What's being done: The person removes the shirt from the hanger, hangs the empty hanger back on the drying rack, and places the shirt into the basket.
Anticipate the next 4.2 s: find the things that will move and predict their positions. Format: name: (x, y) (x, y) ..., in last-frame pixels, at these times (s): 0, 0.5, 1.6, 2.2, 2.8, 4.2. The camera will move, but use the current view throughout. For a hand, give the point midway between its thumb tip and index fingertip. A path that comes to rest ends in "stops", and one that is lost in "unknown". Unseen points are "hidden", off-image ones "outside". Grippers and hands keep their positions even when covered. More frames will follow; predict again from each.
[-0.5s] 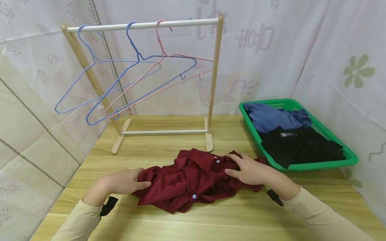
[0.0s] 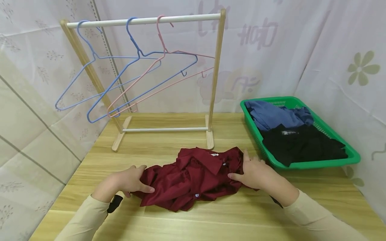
dark red shirt: (195, 178) (194, 178) (195, 180) (195, 181) (195, 182) (202, 154)
left hand: (156, 178) (169, 167) (203, 175) (201, 200) (199, 195) (199, 158)
right hand: (244, 163) (233, 160) (205, 172) (196, 181) (200, 181) (220, 160)

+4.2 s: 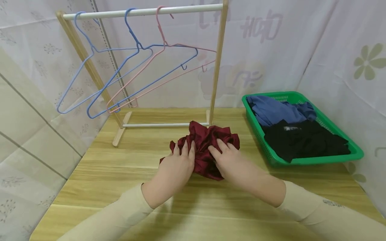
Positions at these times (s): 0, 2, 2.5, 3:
dark red shirt: (203, 150) (284, 112) (283, 112) (288, 109)
left hand: (200, 154) (281, 119) (283, 123) (278, 111)

